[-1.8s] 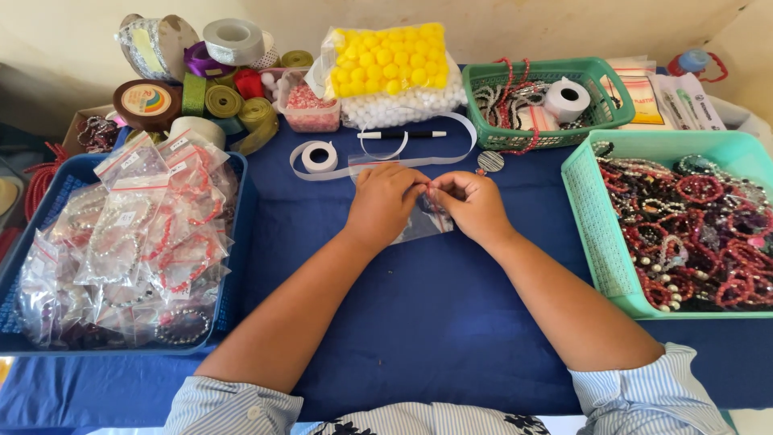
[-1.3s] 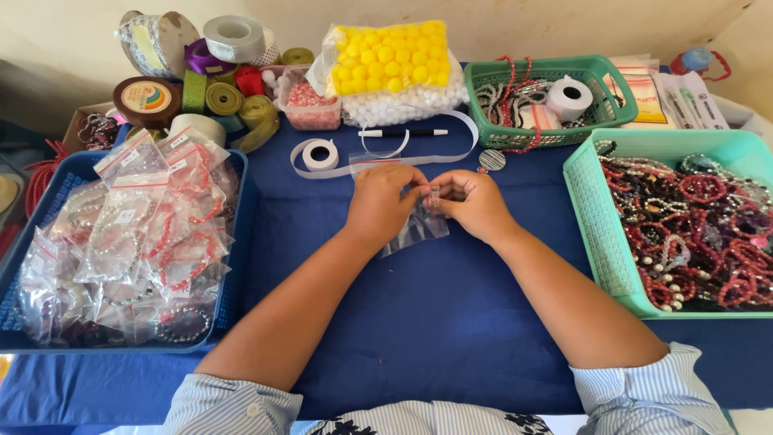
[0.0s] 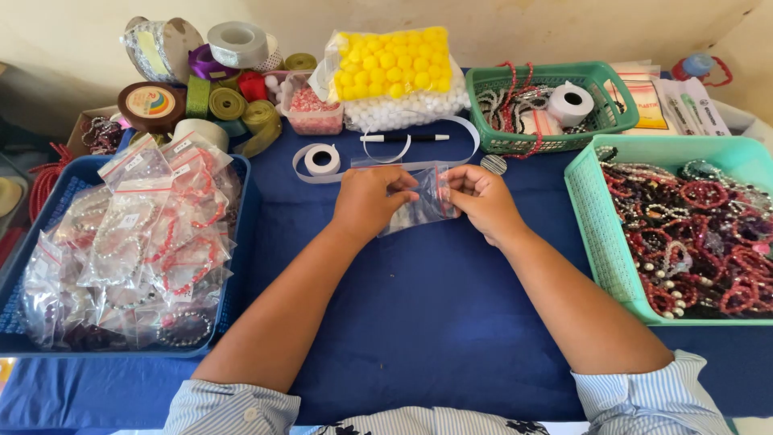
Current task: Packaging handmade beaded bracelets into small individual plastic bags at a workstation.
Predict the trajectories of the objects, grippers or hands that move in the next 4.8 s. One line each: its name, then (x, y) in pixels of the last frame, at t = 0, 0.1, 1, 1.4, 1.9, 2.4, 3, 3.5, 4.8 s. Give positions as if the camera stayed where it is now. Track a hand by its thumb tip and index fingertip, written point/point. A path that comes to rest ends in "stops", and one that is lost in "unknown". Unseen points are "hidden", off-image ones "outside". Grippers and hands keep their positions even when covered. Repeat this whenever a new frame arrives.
small clear zip bag with red seal line: (418, 201) (418, 201) (424, 197) (429, 192) (430, 187) (429, 184) (428, 191) (443, 204) (427, 199)
left hand: (416, 197)/(411, 183) (416, 195)/(412, 188) (411, 182)/(406, 176) (412, 177)/(402, 176) (412, 193)/(407, 167) (408, 189)/(409, 158) (413, 201)/(411, 173) (452, 206)/(455, 169) (642, 208)/(632, 196)
right hand: (442, 190)/(441, 181) (441, 192)/(438, 181) (450, 186)/(448, 163) (450, 183)/(449, 162) (454, 179)/(457, 159) (457, 177)/(459, 156) (454, 181)/(453, 166) (475, 203)/(468, 188) (677, 215)/(663, 208)

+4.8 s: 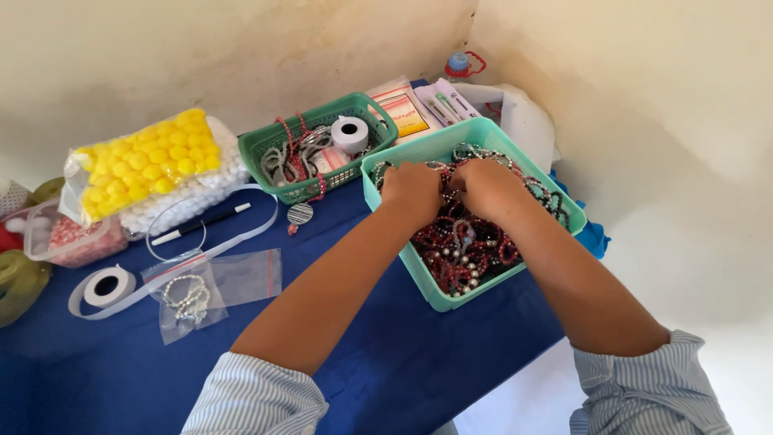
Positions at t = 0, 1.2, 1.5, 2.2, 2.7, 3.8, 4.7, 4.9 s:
silver bead bracelet with peach charm: hidden (428, 183) (380, 201) (234, 295) (221, 308) (228, 298) (228, 292) (229, 291)
left hand: (437, 199)/(428, 191) (421, 192)/(420, 185) (372, 206)/(374, 198) (225, 295)/(233, 289) (215, 306)/(226, 298) (221, 304)/(224, 289) (218, 302)/(217, 286) (222, 304)/(218, 289)
right hand: (464, 195)/(454, 192) (434, 196)/(439, 187) (390, 210)/(392, 204) (237, 301)/(247, 291) (225, 309)/(222, 300) (221, 320)/(223, 289) (239, 287)/(229, 280) (238, 295)/(227, 275)

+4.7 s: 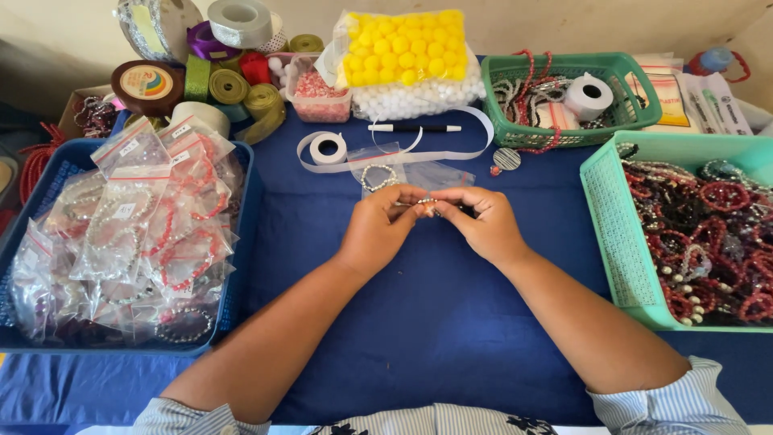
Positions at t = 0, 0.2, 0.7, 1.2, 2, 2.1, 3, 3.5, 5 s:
small clear zip bag with red seal line: (435, 176) (435, 176) (435, 176) (439, 198) (449, 200) (449, 200) (421, 226) (413, 232) (423, 230)
silver bead bracelet with peach charm: (429, 205) (431, 206) (434, 210) (481, 194) (497, 197) (497, 198) hidden hidden hidden
left hand: (419, 210)/(424, 196) (419, 214)/(423, 199) (420, 213)/(416, 203) (443, 225)/(453, 200) (462, 212)/(474, 172) (460, 209)/(479, 171) (429, 181)/(430, 190) (428, 195)/(422, 195) (428, 198)/(436, 196)
right hand: (439, 206)/(432, 195) (438, 212)/(437, 191) (436, 219)/(436, 194) (475, 203)/(479, 170) (488, 204)/(491, 175) (489, 202)/(492, 177) (454, 184)/(447, 188) (441, 205)/(442, 189) (444, 202)/(447, 199)

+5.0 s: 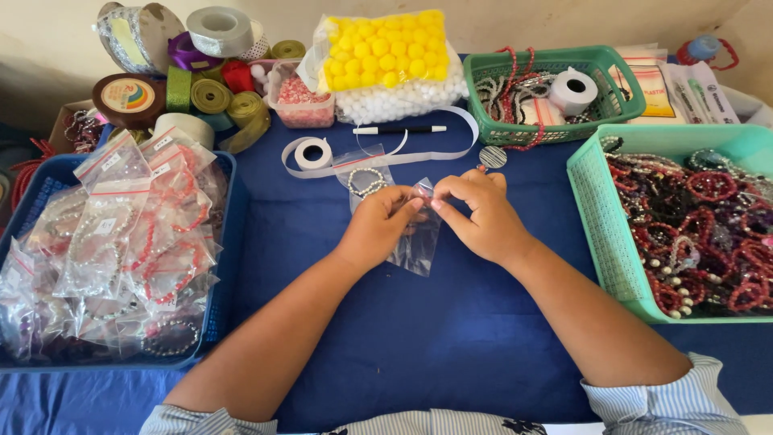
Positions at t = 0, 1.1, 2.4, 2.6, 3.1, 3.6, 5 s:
small clear zip bag with red seal line: (415, 234) (431, 235) (428, 238) (428, 239) (430, 246) (425, 236) (427, 219)
silver bead bracelet with peach charm: hidden (479, 194) (447, 199) (445, 205) (447, 212) (443, 202) (426, 224)
left hand: (419, 202)/(428, 200) (429, 209)/(431, 210) (428, 213)/(432, 209) (430, 214)/(435, 208) (436, 220)/(436, 218) (425, 204)/(422, 199) (415, 194)/(415, 186)
right hand: (434, 207)/(437, 203) (470, 208)/(487, 185) (451, 201)/(434, 188) (450, 201)/(433, 182) (443, 205)/(435, 178) (452, 181)/(445, 174) (449, 186)/(443, 183)

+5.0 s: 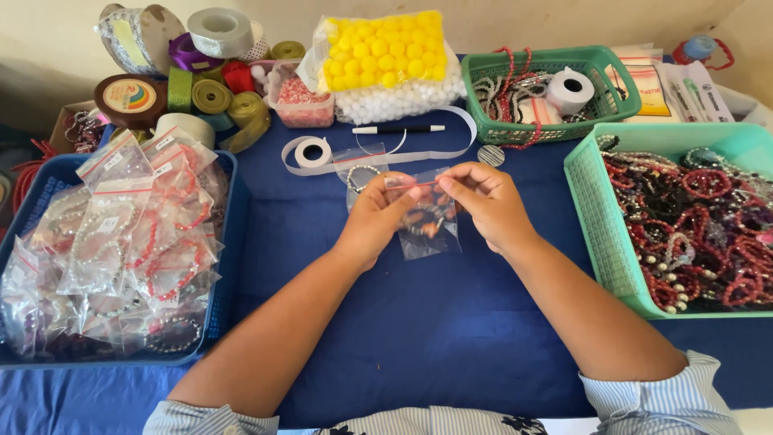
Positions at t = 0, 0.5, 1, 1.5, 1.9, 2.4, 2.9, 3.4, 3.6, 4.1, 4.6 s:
small clear zip bag with red seal line: (425, 216) (428, 196) (430, 198) (426, 223) (421, 234) (419, 232) (423, 225) (432, 231) (432, 233) (428, 228) (424, 233)
silver bead bracelet with peach charm: (424, 221) (421, 214) (428, 221) (420, 248) (418, 257) (415, 256) (419, 247) (430, 250) (429, 252) (422, 249) (419, 256)
left hand: (413, 191)/(413, 183) (426, 207)/(427, 200) (416, 193)/(426, 194) (417, 195)/(419, 197) (426, 200)/(429, 199) (423, 199)/(426, 199) (416, 195)/(421, 195) (420, 197)/(422, 197) (421, 201)/(423, 199) (414, 195)/(415, 195) (422, 201)/(423, 199)
right hand: (447, 183)/(441, 181) (449, 185)/(443, 173) (443, 196)/(441, 190) (443, 195)/(436, 199) (441, 196)/(433, 196) (439, 197)/(435, 197) (451, 189)/(446, 190) (440, 197)/(438, 197) (437, 201)/(434, 199) stops

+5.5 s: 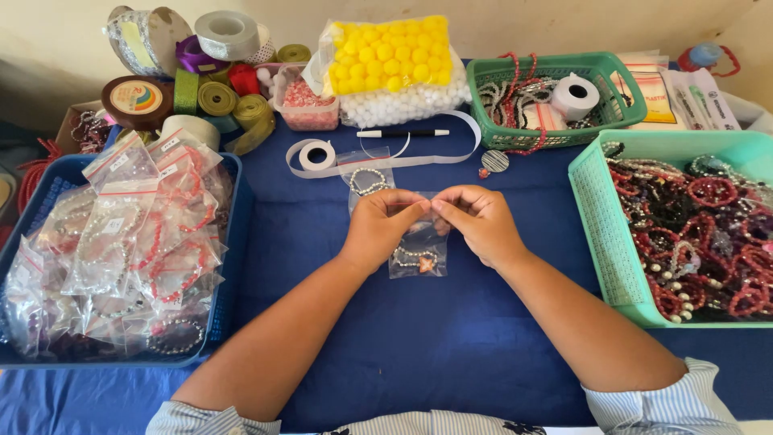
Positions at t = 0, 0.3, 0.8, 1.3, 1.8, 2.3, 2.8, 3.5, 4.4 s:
small clear zip bag with red seal line: (419, 237) (418, 235) (424, 231) (419, 211) (387, 178) (389, 191) (394, 199) (426, 216) hidden
silver bead bracelet with peach charm: (414, 259) (413, 258) (419, 254) (414, 233) (386, 203) (392, 213) (394, 216) hidden hidden
left hand: (424, 206)/(427, 204) (422, 203)/(423, 202) (418, 200)/(421, 201) (401, 180)/(406, 181) (368, 173)/(351, 134) (382, 196)/(380, 170) (384, 195)/(383, 172) (481, 175)/(482, 158) (527, 123)/(525, 114)
right hand: (440, 205)/(434, 205) (445, 199)/(441, 200) (447, 196)/(444, 198) (443, 197)/(438, 189) (408, 168)/(407, 163) (402, 182)/(410, 161) (400, 191)/(404, 183) (522, 143)/(532, 133) (548, 131)/(538, 118)

